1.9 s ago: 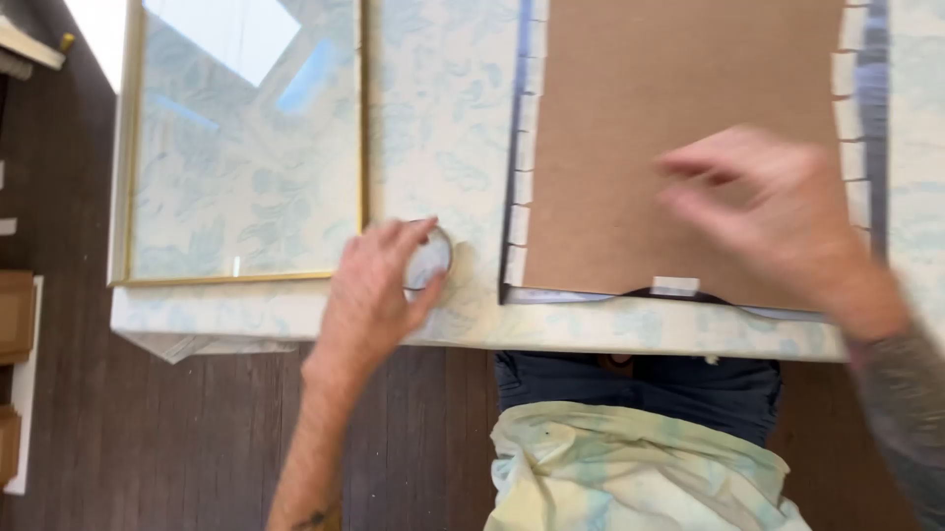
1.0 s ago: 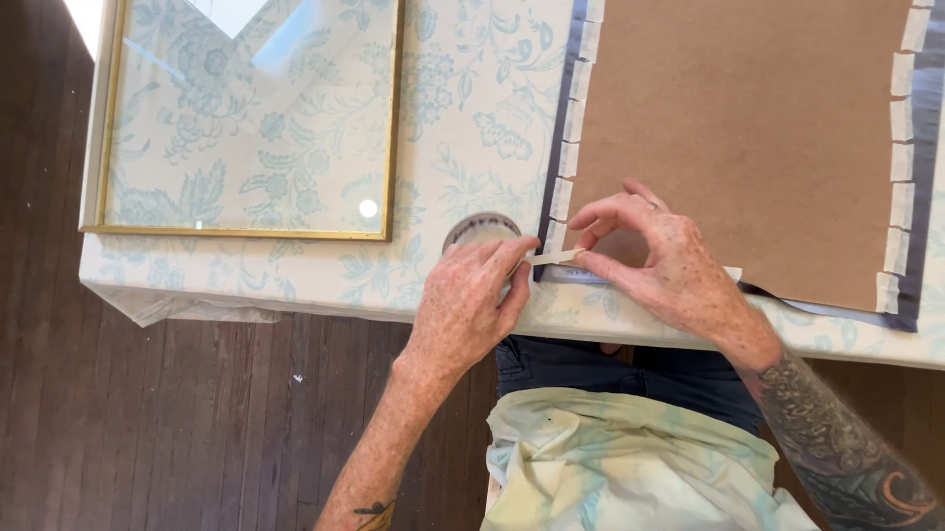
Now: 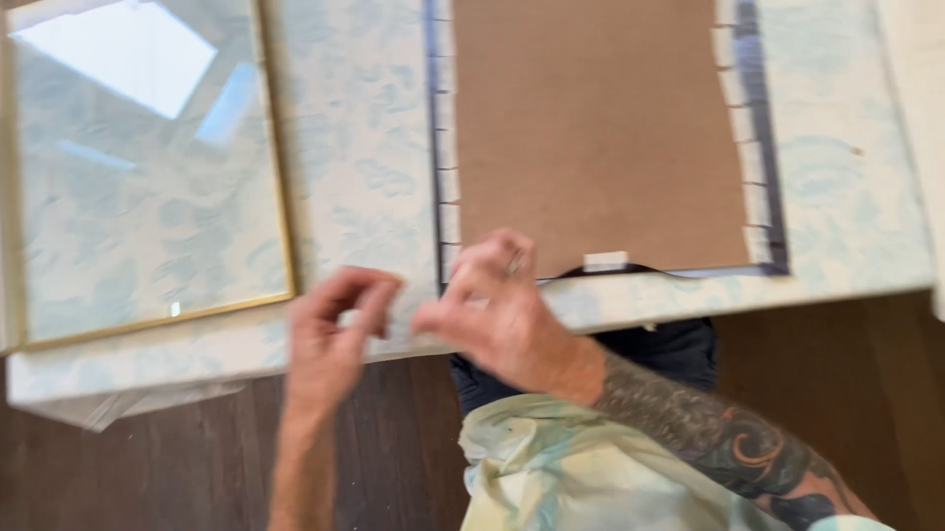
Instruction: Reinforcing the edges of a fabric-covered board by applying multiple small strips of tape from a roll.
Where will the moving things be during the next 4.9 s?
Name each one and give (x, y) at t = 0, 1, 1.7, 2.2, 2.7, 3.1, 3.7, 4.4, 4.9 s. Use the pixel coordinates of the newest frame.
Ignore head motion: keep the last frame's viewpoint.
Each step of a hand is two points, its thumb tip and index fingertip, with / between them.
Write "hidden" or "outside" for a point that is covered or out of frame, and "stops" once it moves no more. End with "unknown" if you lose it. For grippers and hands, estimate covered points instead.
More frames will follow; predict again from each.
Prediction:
small strip of masking tape: hidden (674, 315) (739, 240) (718, 228) (684, 188) (689, 209) (673, 234) (653, 262) (653, 261)
left hand: (393, 288)/(399, 285) (655, 321)/(661, 313) (671, 265)/(721, 238) (676, 262)/(709, 220) (664, 267)/(670, 189) (664, 269)/(670, 203) (642, 280)/(655, 257) (638, 260)/(648, 217) (635, 257)/(646, 216)
right hand: (417, 327)/(418, 324) (674, 342)/(690, 304) (710, 285)/(722, 266) (706, 268)/(705, 267) (685, 261)/(697, 258) (687, 220)/(694, 197) (655, 299)/(659, 261) (665, 269)/(687, 254) (663, 265)/(686, 252)

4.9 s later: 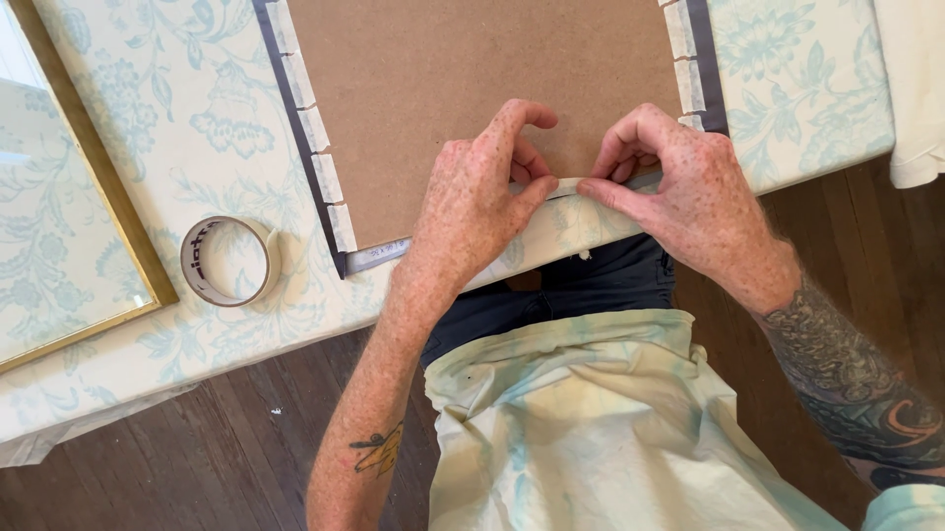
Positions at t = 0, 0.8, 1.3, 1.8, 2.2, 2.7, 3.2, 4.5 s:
left hand: (548, 185)/(550, 131) (551, 201)/(556, 148) (559, 199)/(556, 156) (566, 202)/(560, 165) (552, 201)/(561, 158) (541, 211)/(555, 151) (561, 190)/(549, 200) (559, 201)/(536, 191)
right hand: (581, 188)/(604, 168) (608, 198)/(596, 167) (580, 184)/(586, 158) (580, 199)/(590, 144) (600, 182)/(589, 139) (615, 204)/(610, 139) (580, 196)/(595, 187) (577, 198)/(595, 188)

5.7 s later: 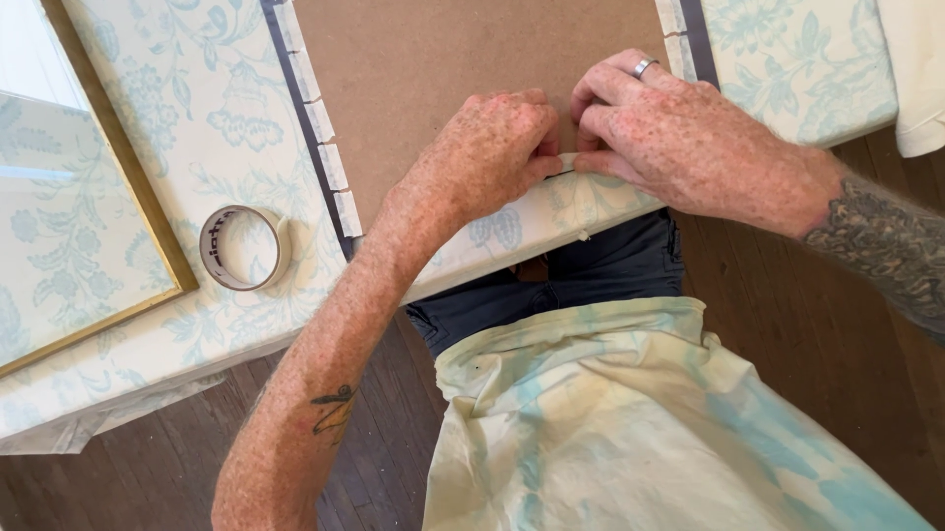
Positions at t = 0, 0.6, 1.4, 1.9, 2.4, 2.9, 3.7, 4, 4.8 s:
left hand: (558, 161)/(541, 159) (553, 156)/(534, 151) (547, 158)/(539, 148) (549, 171)/(513, 146) (555, 174)/(487, 158) (579, 162)/(490, 116) (575, 209)/(544, 151) (599, 236)/(564, 145) (309, 274)/(261, 237)
right hand: (575, 169)/(606, 147) (570, 165)/(614, 141) (570, 172)/(604, 160) (573, 171)/(600, 161) (584, 168)/(620, 130) (589, 167)/(620, 132) (589, 161)/(625, 127) (589, 140)/(613, 125) (459, 167)/(428, 130)

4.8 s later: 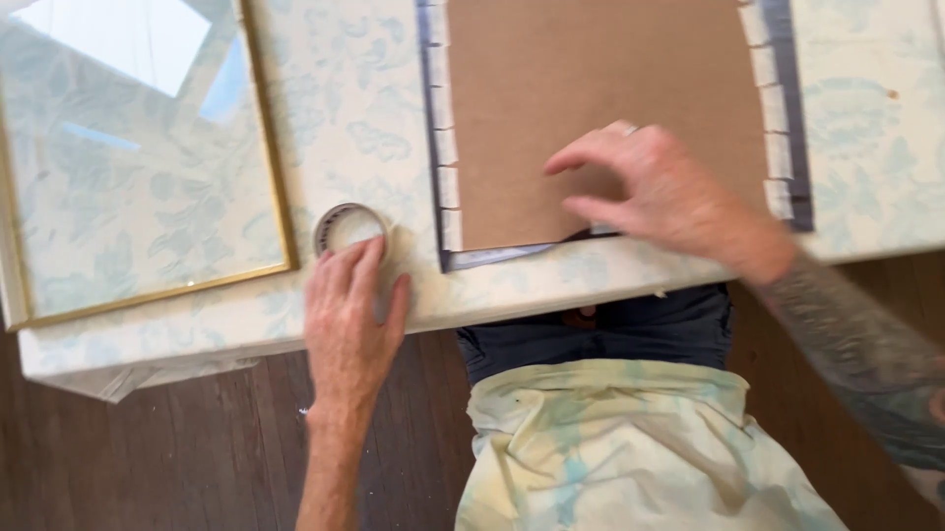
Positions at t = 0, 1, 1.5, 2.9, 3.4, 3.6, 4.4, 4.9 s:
roll of masking tape: (351, 236) (371, 232) (389, 222) (349, 223) stops
small strip of masking tape: hidden (429, 222) (436, 211) (590, 269) (586, 246) (583, 224) (567, 229) (567, 229)
left hand: (407, 277)/(378, 236) (411, 239)/(414, 205) (428, 216)/(436, 208) (582, 282)/(555, 245) (544, 247)/(536, 237) (546, 236)/(535, 235) (541, 235)/(527, 242) (540, 236)/(525, 242)
right hand: (570, 211)/(551, 175) (445, 225)/(434, 193) (437, 218)/(437, 203) (603, 275)/(603, 265) (594, 251)/(600, 212) (591, 227)/(587, 200) (565, 227)/(583, 203) (565, 230)/(582, 202)

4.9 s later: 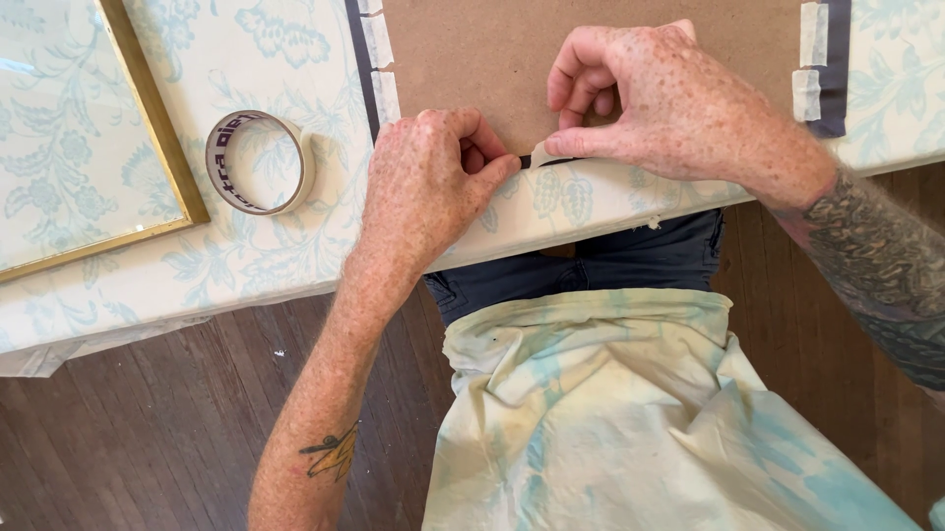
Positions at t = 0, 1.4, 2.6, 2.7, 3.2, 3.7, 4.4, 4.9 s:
left hand: (513, 164)/(495, 172) (510, 166)/(501, 171) (513, 166)/(501, 172) (512, 165)/(500, 171) (524, 187)/(502, 169) (537, 164)/(526, 162) (526, 157)/(514, 161) (526, 156)/(514, 162)
right hand: (545, 155)/(566, 115) (586, 117)/(599, 85) (562, 154)/(561, 105) (574, 101)/(557, 85) (565, 160)/(572, 149) (570, 153)/(562, 135) (548, 163)/(578, 149) (556, 167)/(569, 150)

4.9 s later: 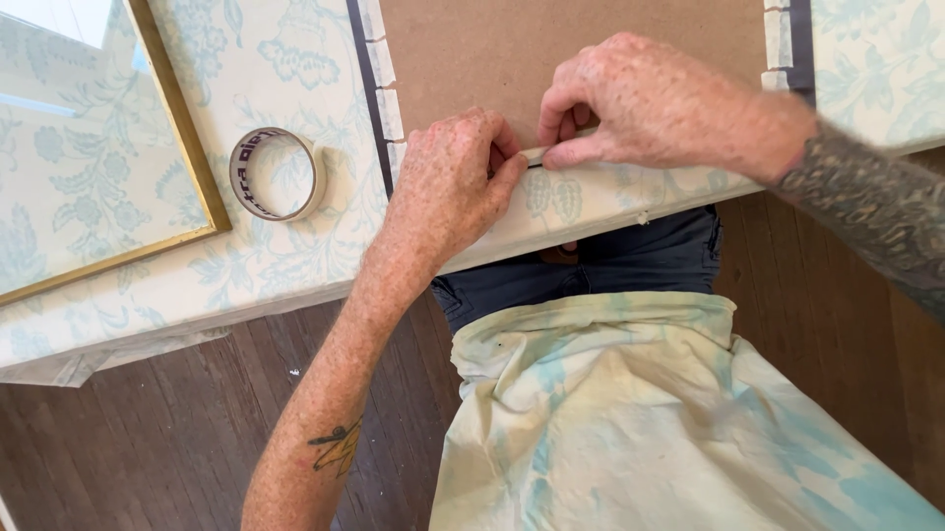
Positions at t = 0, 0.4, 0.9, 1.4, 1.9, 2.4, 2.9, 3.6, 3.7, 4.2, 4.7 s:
roll of masking tape: (276, 174) (276, 174) (276, 174) (276, 174) (276, 174) (276, 174) (276, 174) (276, 174) (276, 174) (276, 174) (328, 182)
left hand: (519, 158)/(508, 165) (516, 156)/(502, 166) (514, 150)/(497, 153) (504, 154)/(499, 144) (545, 181)/(480, 139) (539, 163)/(467, 156) (587, 227)/(551, 136) (584, 232)/(537, 144) (577, 227)/(537, 146) (369, 202)/(327, 148) (352, 215)/(331, 167)
right hand: (547, 167)/(559, 152) (539, 163)/(564, 149) (541, 161)/(563, 150) (544, 168)/(565, 154) (551, 167)/(566, 150) (554, 165)/(573, 121) (605, 161)/(574, 126) (584, 195)/(556, 141) (584, 197)/(554, 144) (749, 56)/(725, 13) (378, 191)/(341, 114)

